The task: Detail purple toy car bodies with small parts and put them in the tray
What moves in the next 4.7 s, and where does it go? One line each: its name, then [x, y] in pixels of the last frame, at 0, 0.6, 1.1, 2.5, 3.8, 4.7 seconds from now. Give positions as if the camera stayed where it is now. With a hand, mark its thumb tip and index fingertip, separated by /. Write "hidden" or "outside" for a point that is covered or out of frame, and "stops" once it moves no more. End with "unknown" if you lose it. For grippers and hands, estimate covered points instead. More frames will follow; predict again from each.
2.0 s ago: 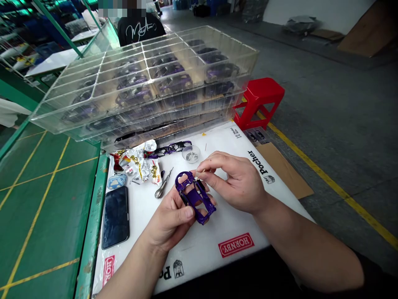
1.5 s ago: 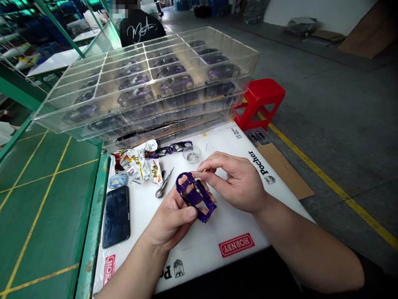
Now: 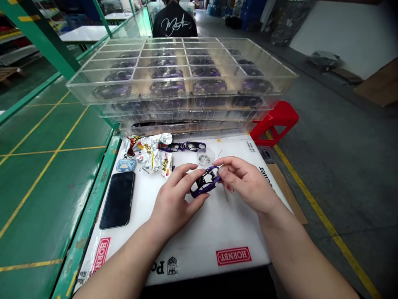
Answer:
purple toy car body: [206, 181] [202, 173] [207, 178] [203, 172] [201, 177] [206, 181]
left hand: [205, 194]/[208, 173] [193, 177]/[187, 166] [199, 185]/[197, 185] [196, 175]/[192, 176] [198, 178]/[189, 185] [201, 184]/[193, 184]
right hand: [218, 172]/[212, 166] [215, 175]/[213, 164] [214, 170]/[216, 168] [215, 173]/[214, 156] [212, 173]/[212, 168] [220, 167]/[214, 164]

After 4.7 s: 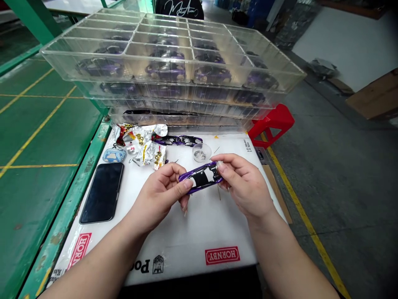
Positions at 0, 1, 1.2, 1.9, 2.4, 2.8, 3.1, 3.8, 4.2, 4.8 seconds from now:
purple toy car body: [201, 177] [198, 177] [198, 177] [199, 175] [198, 182] [196, 181] [195, 181] [195, 180] [196, 181] [208, 190]
left hand: [195, 180]/[186, 180] [197, 189]/[194, 168] [196, 188]/[195, 169] [196, 187]/[192, 168] [193, 189]/[208, 181] [192, 190]/[203, 182] [192, 191]/[202, 182] [190, 190]/[203, 184] [195, 193]/[204, 181] [201, 205]/[199, 180]
right hand: [218, 164]/[211, 160] [215, 168]/[210, 162] [215, 168]/[210, 163] [220, 168]/[210, 160] [215, 172]/[209, 163] [214, 172]/[208, 164] [215, 172]/[209, 165] [214, 173]/[209, 168] [215, 173]/[209, 168] [205, 211]/[210, 175]

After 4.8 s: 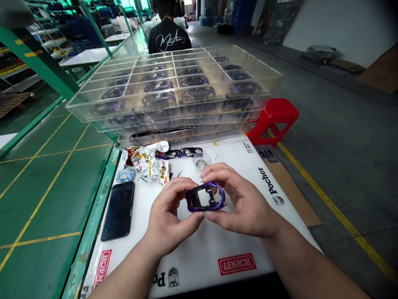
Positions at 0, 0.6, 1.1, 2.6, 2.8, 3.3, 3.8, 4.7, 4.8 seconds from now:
purple toy car body: [205, 198] [209, 205] [207, 203] [199, 189] [196, 189] [193, 190] [197, 186] [192, 184] [193, 182]
left hand: [203, 213]/[197, 189] [203, 219]/[200, 193] [204, 218]/[199, 192] [199, 203]/[186, 177] [199, 206]/[177, 177] [194, 205]/[175, 179] [196, 202]/[181, 177] [191, 195]/[179, 177] [192, 194]/[180, 176]
right hand: [205, 218]/[203, 184] [205, 229]/[203, 193] [205, 224]/[203, 190] [211, 195]/[208, 171] [211, 194]/[207, 170] [210, 198]/[209, 174] [212, 191]/[212, 173] [206, 192]/[206, 183] [207, 189]/[205, 178]

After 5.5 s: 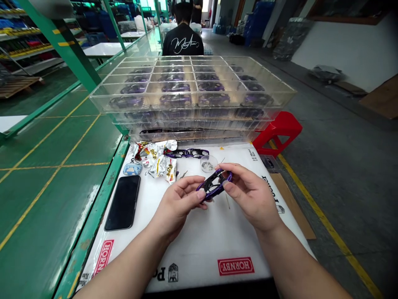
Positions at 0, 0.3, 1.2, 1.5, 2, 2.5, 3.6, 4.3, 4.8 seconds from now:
purple toy car body: [213, 184] [215, 188] [219, 200] [220, 200] [219, 199] [189, 180] [198, 187] [199, 188] [210, 196]
left hand: [208, 193]/[206, 181] [212, 201]/[217, 189] [213, 215]/[224, 207] [215, 219]/[225, 205] [219, 223]/[223, 198] [205, 190]/[191, 185] [206, 196]/[198, 192] [206, 196]/[198, 194] [221, 215]/[211, 201]
right hand: [221, 183]/[219, 167] [221, 185]/[216, 169] [220, 201]/[220, 185] [223, 205]/[221, 186] [223, 207]/[219, 182] [212, 187]/[211, 182] [212, 193]/[211, 191] [211, 193]/[212, 191] [217, 183]/[212, 177]

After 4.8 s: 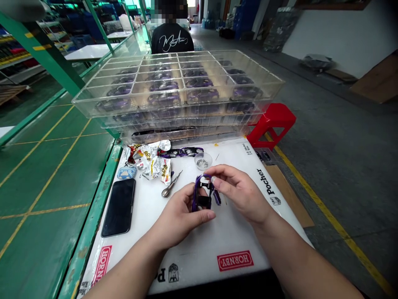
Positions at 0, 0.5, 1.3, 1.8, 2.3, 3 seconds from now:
purple toy car body: [205, 194] [204, 196] [200, 198] [200, 185] stops
left hand: [216, 212]/[206, 198] [215, 220]/[210, 204] [214, 221]/[210, 203] [207, 200]/[203, 188] [198, 193]/[189, 173] [196, 191]/[193, 175]
right hand: [210, 181]/[205, 175] [211, 188]/[207, 178] [208, 191]/[202, 184] [210, 179]/[207, 174] [213, 176]/[211, 166] [215, 177]/[214, 175]

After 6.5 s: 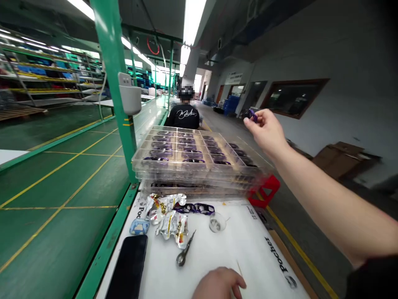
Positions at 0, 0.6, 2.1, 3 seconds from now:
purple toy car body: [252, 116] [223, 250] [231, 267] [239, 269]
left hand: outside/[245, 284] [217, 248]/[229, 255] [234, 258]/[228, 257] [238, 266]/[232, 261]
right hand: [246, 124]/[250, 124] [224, 280]/[224, 258] [231, 244]/[226, 240] [239, 245]/[233, 251]

